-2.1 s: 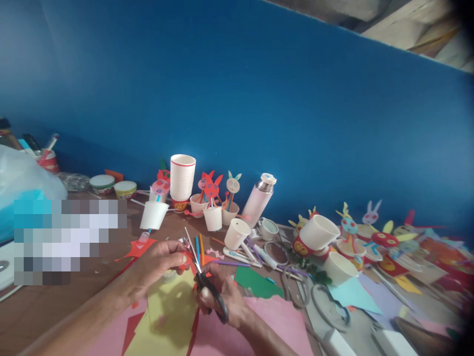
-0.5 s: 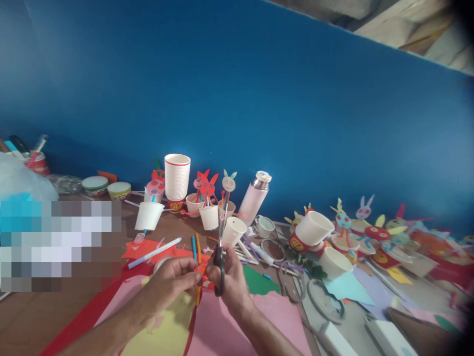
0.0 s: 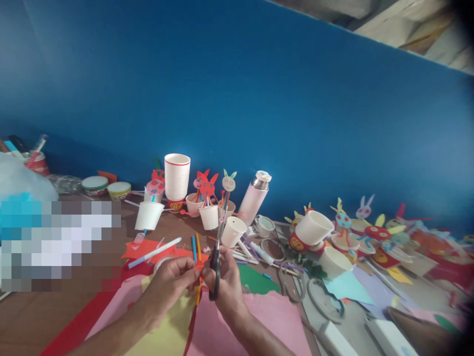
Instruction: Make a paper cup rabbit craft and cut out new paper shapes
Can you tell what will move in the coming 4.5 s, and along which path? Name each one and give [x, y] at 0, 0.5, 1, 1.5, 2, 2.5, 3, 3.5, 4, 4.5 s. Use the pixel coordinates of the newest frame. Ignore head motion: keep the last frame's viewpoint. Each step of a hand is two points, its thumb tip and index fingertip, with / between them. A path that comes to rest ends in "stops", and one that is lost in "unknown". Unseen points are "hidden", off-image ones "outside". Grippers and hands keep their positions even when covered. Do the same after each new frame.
black-handled scissors: [216, 255] [201, 266] [197, 273] stops
small red paper piece: [201, 265] [188, 253] [185, 249] [187, 250] [186, 251] [186, 251] [185, 254] [183, 257] stops
left hand: [203, 269]/[198, 282] [189, 252]/[183, 260] [186, 251]/[184, 255] [188, 252]/[186, 256] [189, 252]/[187, 255] [189, 253]/[186, 255] [188, 254]/[187, 255] [186, 255]/[183, 259] stops
right hand: [203, 270]/[214, 256] [206, 281]/[200, 273] [195, 295]/[194, 279] [193, 295]/[194, 278] [196, 297]/[193, 278] [199, 295]/[195, 278] [198, 301]/[195, 279] [201, 302]/[197, 280] [198, 303]/[197, 282] [193, 309]/[197, 283]

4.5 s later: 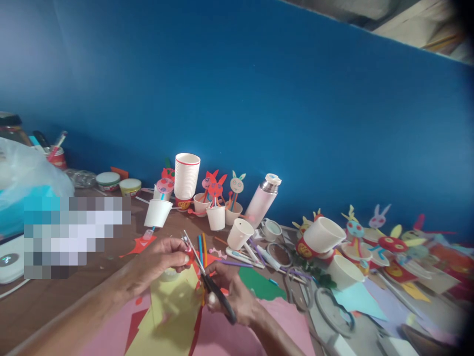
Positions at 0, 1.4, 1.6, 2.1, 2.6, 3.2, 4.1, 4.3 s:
black-handled scissors: [205, 277] [215, 267] [226, 258] [226, 256] [209, 271] stops
small red paper piece: [190, 258] [205, 281] [210, 273] [211, 267] [179, 233] [187, 241] [195, 251] [195, 252]
left hand: [192, 257]/[190, 261] [205, 290]/[202, 297] [214, 277]/[207, 284] [213, 269]/[201, 279] [182, 230]/[181, 237] [192, 240]/[187, 249] [199, 252]/[198, 259] [199, 251]/[198, 262]
right hand: [201, 310]/[205, 284] [215, 294]/[209, 266] [219, 281]/[216, 258] [211, 279]/[216, 259] [207, 306]/[201, 281] [203, 310]/[197, 286] [210, 300]/[196, 280] [207, 300]/[195, 280]

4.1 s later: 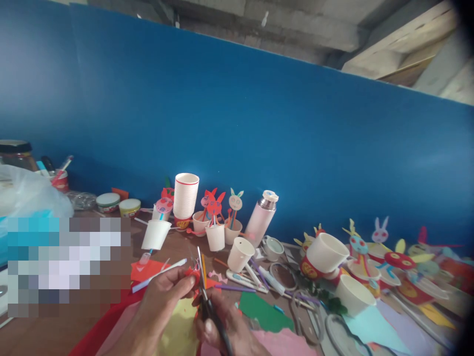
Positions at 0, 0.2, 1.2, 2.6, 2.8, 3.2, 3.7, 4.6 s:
black-handled scissors: [206, 301] [206, 300] [207, 302] [208, 304] [209, 305] [210, 305] [211, 307] [213, 308]
small red paper piece: [194, 276] [194, 276] [194, 277] [195, 280] [196, 282] [196, 282] [196, 284] [194, 288]
left hand: [198, 276]/[197, 284] [198, 276]/[197, 288] [199, 278]/[199, 286] [200, 280]/[199, 288] [198, 281]/[197, 289] [198, 283]/[197, 289] [199, 285]/[195, 292] [197, 287]/[192, 289]
right hand: [209, 333]/[194, 310] [207, 332]/[194, 309] [207, 330]/[197, 312] [211, 333]/[198, 316] [210, 331]/[199, 318] [208, 331]/[199, 318] [207, 340]/[201, 320] [206, 349]/[204, 325]

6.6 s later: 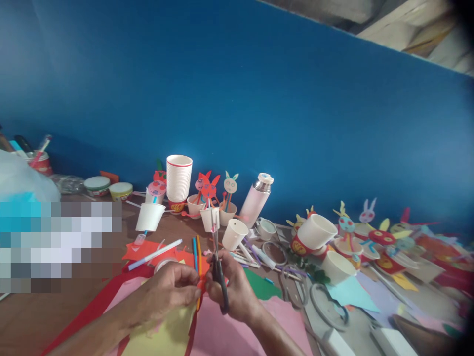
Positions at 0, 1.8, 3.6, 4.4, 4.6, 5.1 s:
black-handled scissors: [217, 263] [202, 273] [198, 279] [201, 283] [201, 282] [212, 261]
small red paper piece: [202, 284] [189, 259] hidden [185, 264] [185, 264] [187, 269]
left hand: [204, 292]/[199, 300] [189, 254]/[186, 261] unknown
right hand: [210, 289]/[209, 266] [199, 295]/[194, 283] [195, 301]/[191, 288] [192, 310]/[193, 294] [192, 309]/[193, 293] [203, 287]/[205, 270]

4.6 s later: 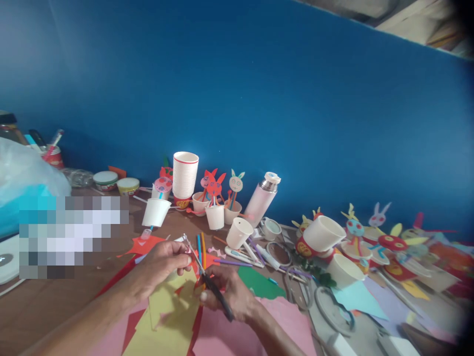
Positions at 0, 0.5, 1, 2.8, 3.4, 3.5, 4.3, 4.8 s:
black-handled scissors: [206, 279] [218, 259] [215, 267] [208, 268] [205, 275] stops
small red paper piece: [190, 260] [192, 265] [202, 285] [195, 258] stops
left hand: [195, 257]/[190, 262] [197, 262]/[193, 268] [198, 292]/[196, 297] [200, 256]/[192, 267] [199, 256]/[197, 261] [199, 255]/[198, 261] unknown
right hand: [197, 305]/[198, 289] [209, 284]/[210, 267] [199, 298]/[208, 272] [208, 283]/[203, 286] [204, 293]/[199, 290] [204, 293]/[200, 290] [201, 299]/[198, 290] [198, 297]/[197, 291]

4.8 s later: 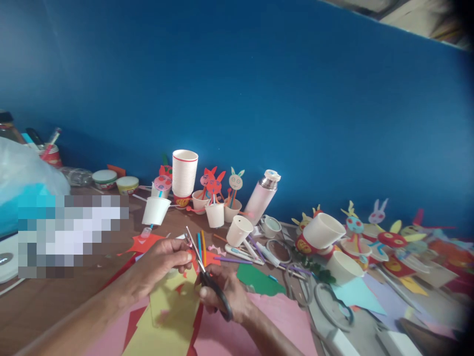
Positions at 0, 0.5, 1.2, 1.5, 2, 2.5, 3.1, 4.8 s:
right hand: [199, 295]/[198, 289] [204, 283]/[200, 278] [194, 293]/[192, 279] [192, 297]/[191, 277] [191, 295]/[190, 277] [195, 293]/[190, 277] [198, 294]/[192, 277] [198, 296]/[195, 284]

